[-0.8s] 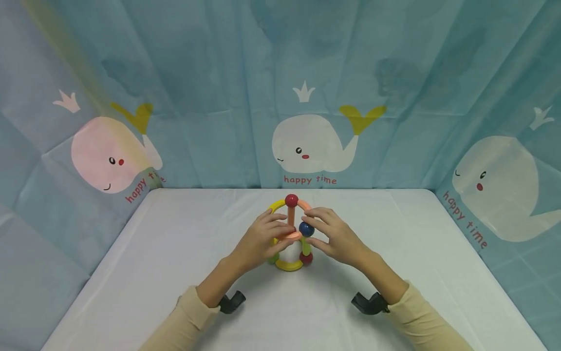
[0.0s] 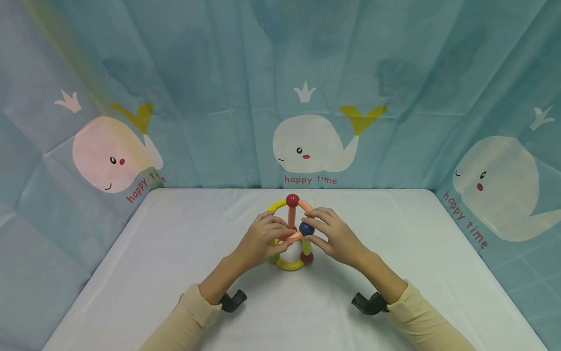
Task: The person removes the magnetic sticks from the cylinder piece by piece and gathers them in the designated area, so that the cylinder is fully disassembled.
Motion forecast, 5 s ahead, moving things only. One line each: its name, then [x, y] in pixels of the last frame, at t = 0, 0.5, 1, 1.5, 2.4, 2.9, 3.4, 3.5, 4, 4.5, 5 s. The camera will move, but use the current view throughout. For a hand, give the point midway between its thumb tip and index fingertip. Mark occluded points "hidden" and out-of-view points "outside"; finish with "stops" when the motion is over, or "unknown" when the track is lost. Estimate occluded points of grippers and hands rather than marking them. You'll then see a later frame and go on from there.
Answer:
magnetic stick cylinder frame: [291, 234] [291, 234] [291, 234] [291, 234] [291, 234] [292, 233] [298, 228] [300, 226] [306, 226] stops
peach curved magnetic stick: [291, 238] [289, 241] [282, 241] [274, 240] [273, 240] [278, 240] [293, 238] [297, 238] [312, 238] stops
yellow curved magnetic stick: [276, 205] [276, 205] [276, 205] [276, 205] [276, 206] [276, 204] [279, 205] [280, 206] [288, 211] [288, 211] [287, 205]
blue magnetic ball: [268, 221] [268, 221] [268, 221] [268, 221] [270, 223] [272, 223] [286, 223] [289, 223] [303, 224] stops
yellow straight magnetic stick: [271, 242] [271, 242] [271, 242] [271, 242] [270, 242] [273, 241] [287, 240] [290, 241] [302, 241] stops
left hand: [289, 242] [288, 244] [287, 246] [266, 223] [267, 240] [270, 241] [285, 240] [288, 240] [300, 244] [301, 242] [281, 232]
right hand: [299, 233] [299, 233] [300, 231] [313, 225] [299, 247] [301, 244] [311, 229] [312, 227] [316, 221] [318, 220] [324, 220]

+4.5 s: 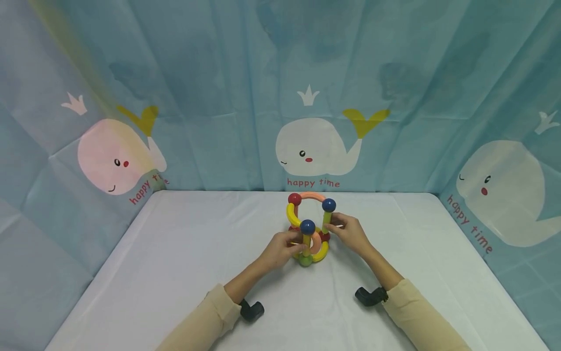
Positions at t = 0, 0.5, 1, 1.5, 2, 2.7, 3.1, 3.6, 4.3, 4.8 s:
peach curved magnetic stick: [316, 242] [316, 241] [316, 241] [316, 241] [316, 241] [316, 241] [321, 241] [340, 233] [361, 216] [362, 212]
left hand: [304, 245] [284, 235] [288, 218] [307, 225] stops
right hand: [320, 223] [327, 223] [325, 227] [310, 238] [308, 240] [309, 242] [314, 243] [333, 232] [355, 216] [357, 214]

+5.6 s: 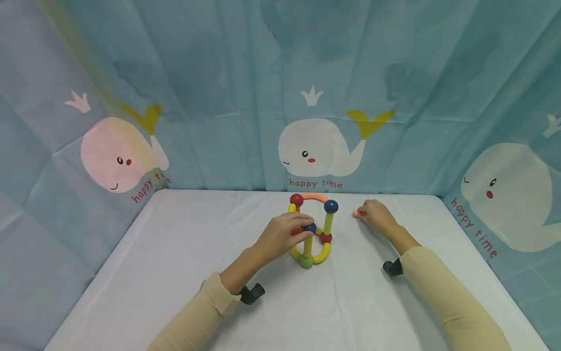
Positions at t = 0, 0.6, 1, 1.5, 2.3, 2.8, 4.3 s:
left hand: [309, 231] [308, 231] [308, 231] [308, 231] [308, 230] [285, 212] [288, 213]
right hand: [353, 216] [354, 217] [352, 216] [349, 221] [317, 232] [306, 230] [300, 229]

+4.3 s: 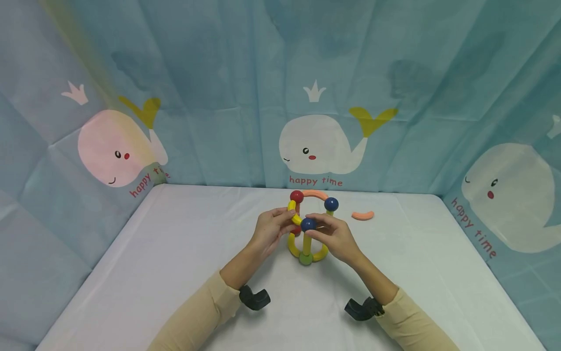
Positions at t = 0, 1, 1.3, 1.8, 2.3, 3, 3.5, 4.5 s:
right hand: [300, 227] [301, 227] [301, 227] [300, 229] [300, 229] [301, 228] [312, 214] [290, 197]

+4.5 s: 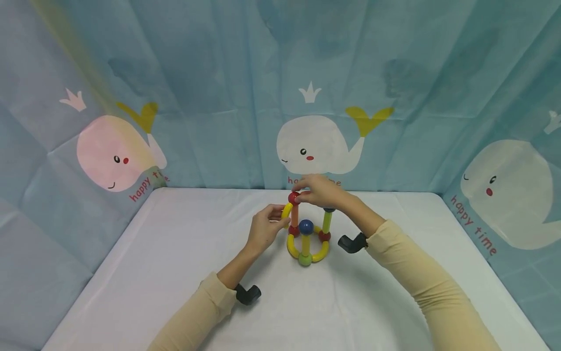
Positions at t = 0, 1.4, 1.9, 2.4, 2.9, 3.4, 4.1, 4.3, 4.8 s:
blue magnetic ball: [306, 227] [306, 227] [306, 227] [305, 227] [305, 228] [308, 222] [341, 189] [346, 187] [331, 196]
left hand: [283, 214] [283, 220] [286, 245] [303, 242] [305, 240] [304, 246] stops
right hand: [287, 198] [288, 200] [300, 205] [299, 226] [299, 234] [300, 228] [336, 191] [340, 189] [323, 196]

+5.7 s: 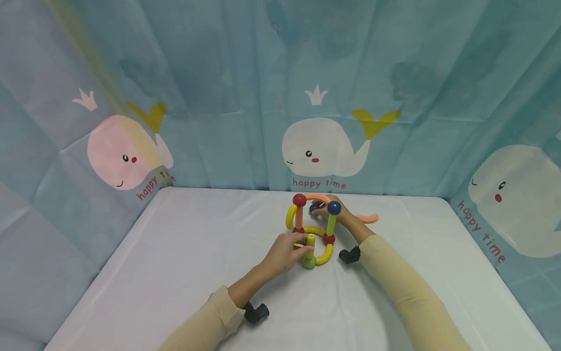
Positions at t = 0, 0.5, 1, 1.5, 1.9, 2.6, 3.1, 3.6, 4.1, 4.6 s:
left hand: [309, 247] [309, 248] [310, 247] [309, 247] [309, 247] [306, 251] [305, 261] stops
right hand: [307, 208] [316, 205] [343, 210] [341, 225] [327, 237] [311, 242] [306, 245] stops

